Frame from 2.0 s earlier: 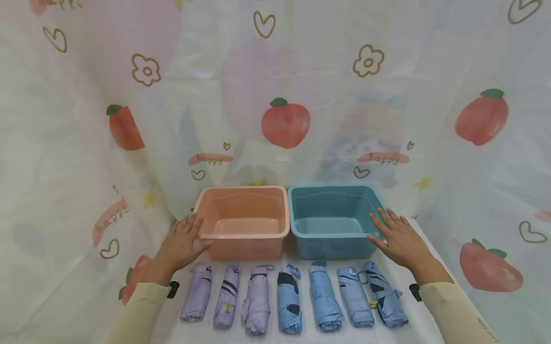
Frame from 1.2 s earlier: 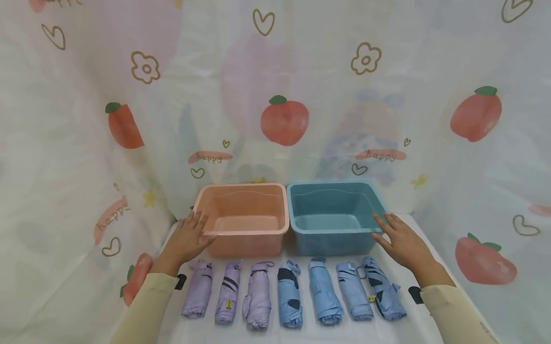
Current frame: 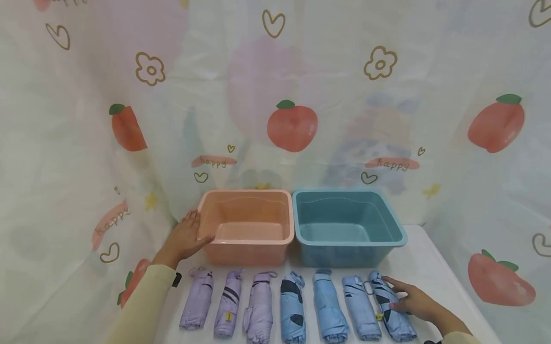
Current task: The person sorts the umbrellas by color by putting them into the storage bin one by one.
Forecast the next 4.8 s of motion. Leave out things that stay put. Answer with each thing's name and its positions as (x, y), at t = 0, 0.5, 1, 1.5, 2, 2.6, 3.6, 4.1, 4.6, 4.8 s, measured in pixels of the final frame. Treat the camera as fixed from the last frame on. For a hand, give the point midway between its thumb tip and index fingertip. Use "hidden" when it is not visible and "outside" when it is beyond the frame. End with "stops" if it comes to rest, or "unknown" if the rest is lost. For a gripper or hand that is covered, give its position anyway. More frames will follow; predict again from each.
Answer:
blue umbrella with dark stripes: (392, 308) (390, 306) (407, 306) (415, 273) (378, 227) (354, 221) (326, 231) (313, 236) (310, 233) (309, 232)
right hand: (394, 291) (389, 288) (403, 287) (409, 258) (375, 217) (351, 214) unknown

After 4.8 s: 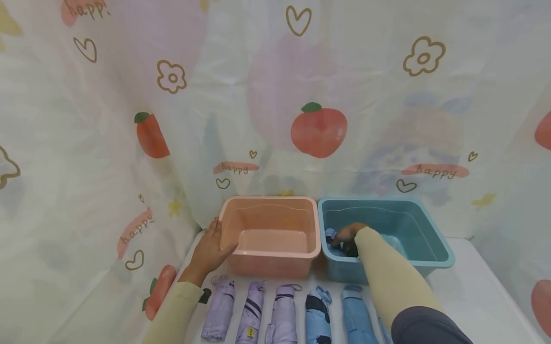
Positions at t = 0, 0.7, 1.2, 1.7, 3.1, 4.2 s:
periwinkle umbrella with thin stripes: (383, 330) (383, 330) (383, 330) (383, 330) (396, 334) (436, 315)
right hand: (344, 244) (363, 225) (397, 233) (421, 275) (396, 324) (433, 303)

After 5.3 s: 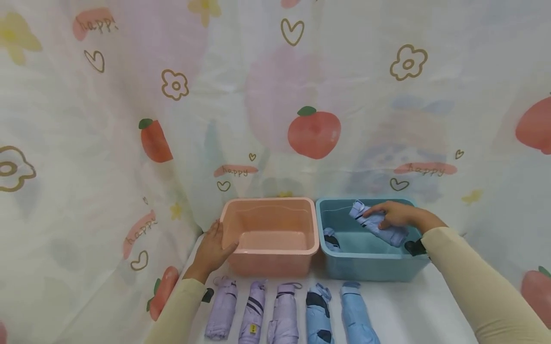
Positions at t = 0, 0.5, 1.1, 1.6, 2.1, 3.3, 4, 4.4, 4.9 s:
periwinkle umbrella with thin stripes: (379, 225) (383, 237) (370, 243) (365, 244) (362, 244) (348, 243) stops
right hand: (381, 222) (387, 234) (377, 243) (375, 240) (363, 239) (360, 234) (388, 255) (392, 282) (374, 312)

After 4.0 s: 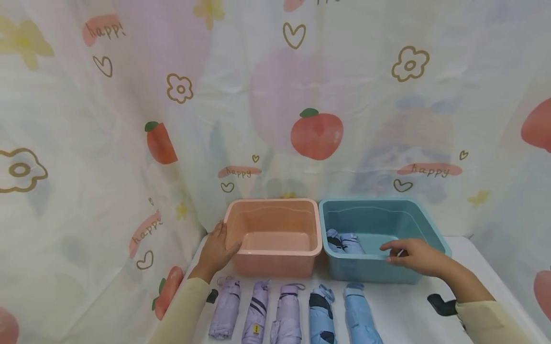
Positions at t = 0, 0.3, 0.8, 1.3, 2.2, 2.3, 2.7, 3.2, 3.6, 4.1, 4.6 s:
plain light blue umbrella: (361, 316) (361, 316) (361, 316) (356, 320) (369, 319) (372, 317) (391, 310) (406, 274) (396, 242) (391, 224) (384, 229)
right hand: (390, 256) (395, 283) (377, 314) (357, 313) (369, 313) (373, 311) (391, 301) (402, 265) (395, 234) (388, 217) (384, 225)

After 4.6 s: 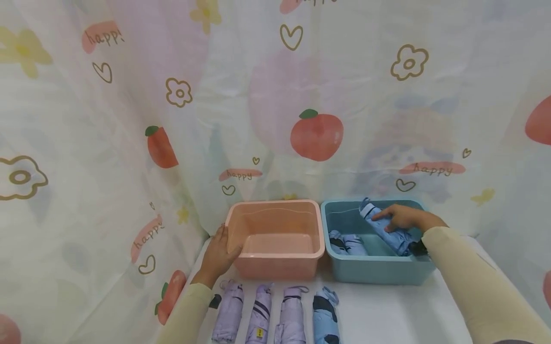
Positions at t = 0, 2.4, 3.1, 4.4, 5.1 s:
plain light blue umbrella: (387, 229) (372, 244) stops
right hand: (387, 225) (379, 241) (390, 227) (382, 285) (351, 320)

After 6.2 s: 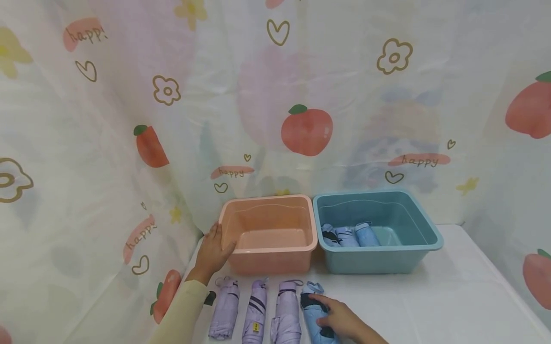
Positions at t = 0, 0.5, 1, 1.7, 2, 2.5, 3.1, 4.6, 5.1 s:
blue umbrella with black patches: (318, 316) (335, 315) (367, 301) (390, 262) (399, 240) (398, 222) (395, 223) hidden (388, 235)
right hand: (323, 308) (339, 306) (366, 288) (390, 251) (397, 231) (394, 211) (391, 216) unknown

